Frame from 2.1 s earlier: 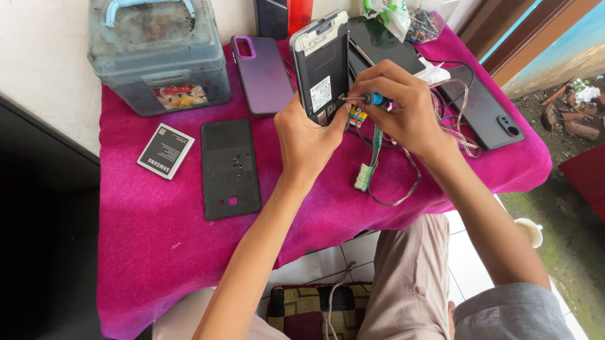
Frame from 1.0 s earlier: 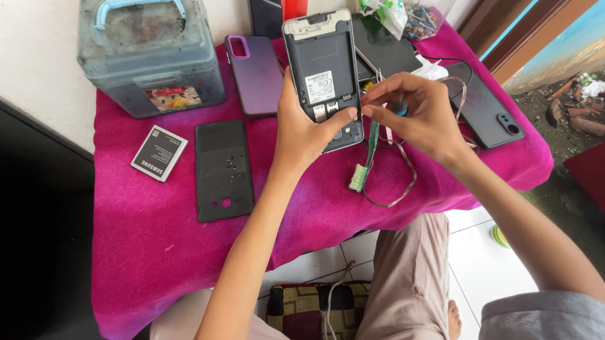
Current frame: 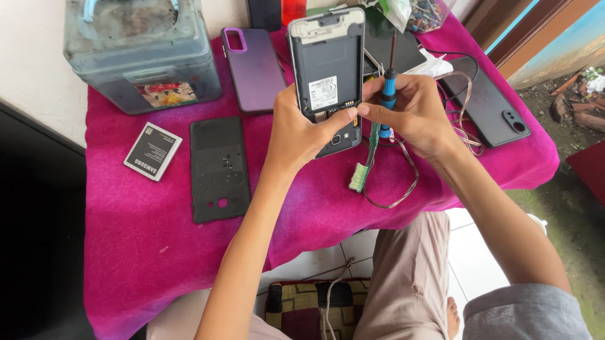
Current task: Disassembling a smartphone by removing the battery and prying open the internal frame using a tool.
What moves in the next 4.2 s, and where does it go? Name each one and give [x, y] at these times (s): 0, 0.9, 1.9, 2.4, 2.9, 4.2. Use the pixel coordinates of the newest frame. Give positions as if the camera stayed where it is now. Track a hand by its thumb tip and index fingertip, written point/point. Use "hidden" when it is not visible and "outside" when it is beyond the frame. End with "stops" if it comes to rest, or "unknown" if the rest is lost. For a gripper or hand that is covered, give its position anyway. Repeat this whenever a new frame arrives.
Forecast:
black smartphone without back cover: [328, 83] [296, 85] stops
blue-handled screwdriver: [389, 90] [406, 106] [399, 139] stops
left hand: [357, 112]/[340, 100] [337, 93]/[321, 48] [335, 96]/[330, 65] [336, 95]/[334, 69] stops
right hand: [356, 112]/[362, 96] [402, 101]/[374, 112] [380, 134]/[377, 136] [375, 132]/[379, 142] [377, 131]/[374, 129] [375, 131]/[379, 139]

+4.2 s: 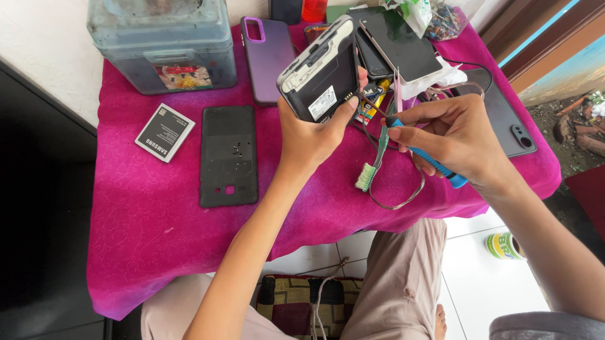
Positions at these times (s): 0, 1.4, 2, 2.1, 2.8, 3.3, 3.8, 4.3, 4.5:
blue-handled screwdriver: [410, 140] [401, 110] [406, 116] [406, 117] [410, 114] [409, 112] [403, 117] [400, 122] [405, 119]
left hand: [356, 90]/[357, 64] [350, 98]/[353, 78] [350, 101]/[354, 81] [352, 102]/[354, 80] [350, 100]/[354, 85] [349, 98]/[353, 83] [346, 96]/[351, 84] [348, 99]/[346, 77] [348, 99]/[353, 86]
right hand: [388, 131]/[392, 140] [392, 123]/[411, 134] [405, 124]/[414, 127] [400, 128]/[430, 122] [393, 127]/[401, 81] [406, 123]/[408, 122] [399, 125]/[418, 133] [393, 129]/[412, 150] [398, 128]/[418, 136]

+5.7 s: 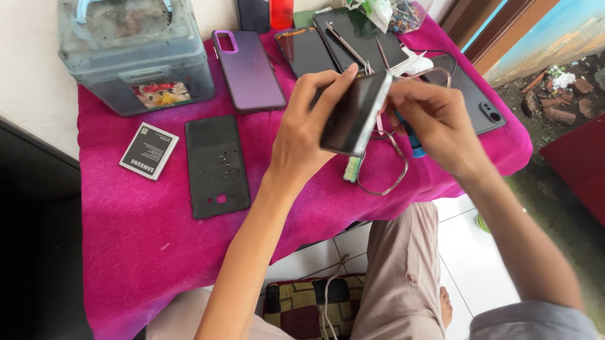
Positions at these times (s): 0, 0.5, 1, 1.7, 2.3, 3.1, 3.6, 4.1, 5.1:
black smartphone without back cover: [350, 111] [328, 126] [354, 127] [337, 96] [329, 113] [337, 116] [332, 113] [326, 114] [308, 97]
blue-handled screwdriver: [405, 123] [377, 67] [408, 106] [393, 54] [371, 48] [361, 22] [346, 14] [349, 20] [423, 115]
left hand: [355, 108]/[350, 70] [330, 120]/[348, 89] [388, 178]/[364, 90] [305, 117]/[351, 96] [284, 88]/[351, 79] [292, 75]/[365, 112] [296, 73]/[360, 91] [278, 66]/[361, 89] [257, 72]/[337, 69]
right hand: [393, 94]/[378, 109] [369, 87]/[352, 71] [415, 85]/[376, 78] [362, 67]/[365, 53] [335, 64]/[336, 57] [346, 82]/[346, 54] [346, 73]/[343, 47] [330, 70]/[334, 47] [417, 118]/[404, 107]

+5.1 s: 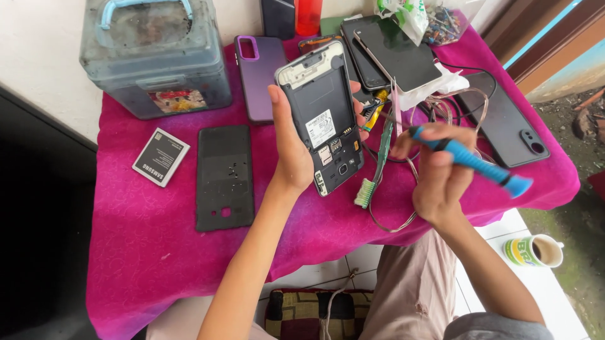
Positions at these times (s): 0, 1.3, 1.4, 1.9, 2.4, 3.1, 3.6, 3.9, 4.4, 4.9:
blue-handled screwdriver: [449, 148] [424, 171] [425, 171] [423, 171] [430, 162] [441, 136] stops
left hand: [269, 89]/[358, 88] [263, 88]/[355, 86] [264, 89]/[355, 85] [265, 90]/[356, 86] [270, 90]/[358, 86] [281, 94]/[362, 92] stops
right hand: [442, 152]/[428, 136] [400, 160]/[405, 160] [399, 161]/[404, 160] [398, 161]/[402, 159] [406, 157]/[405, 136] [425, 138]/[432, 129] [421, 136]/[448, 123] stops

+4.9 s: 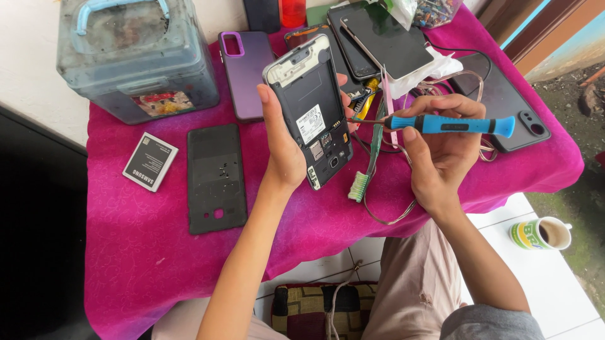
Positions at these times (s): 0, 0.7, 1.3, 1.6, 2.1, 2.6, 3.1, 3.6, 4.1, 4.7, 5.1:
blue-handled screwdriver: [429, 124] [430, 126] [429, 130] [426, 135] [424, 135] [423, 137] [421, 121] [424, 123] [422, 125] [420, 131] [420, 130]
right hand: [410, 124]/[437, 110] [410, 127]/[437, 112] [408, 130]/[437, 123] [406, 133]/[432, 126] [406, 134]/[435, 121] [402, 139]/[424, 130] [409, 127]/[429, 112] [412, 130]/[433, 118] [410, 132]/[431, 119] stops

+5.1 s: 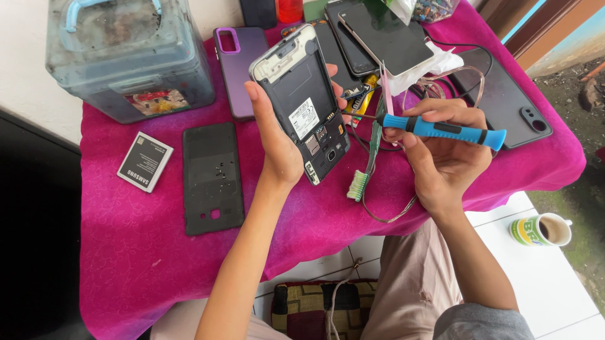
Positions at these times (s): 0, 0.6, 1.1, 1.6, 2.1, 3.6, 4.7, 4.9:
black smartphone without back cover: [302, 105] [302, 106] [305, 104] [301, 104] [312, 108] [342, 102] [317, 90] [370, 130]
blue-handled screwdriver: [421, 127] [418, 121] [419, 118] [412, 125] [408, 137] [413, 131] [431, 84] [451, 53]
left hand: [245, 88]/[333, 71] [250, 87]/[333, 71] [258, 86]/[335, 71] [252, 88]/[330, 67] [268, 106]/[342, 71] [324, 150]/[346, 76] [188, 76]/[293, 38] [223, 76]/[324, 104]
right hand: [406, 131]/[429, 120] [432, 122]/[419, 111] [438, 124]/[429, 110] [560, 92]/[412, 119] [406, 137]/[419, 168] [410, 119]/[406, 92] [392, 86]/[411, 58] [404, 62]/[417, 31]

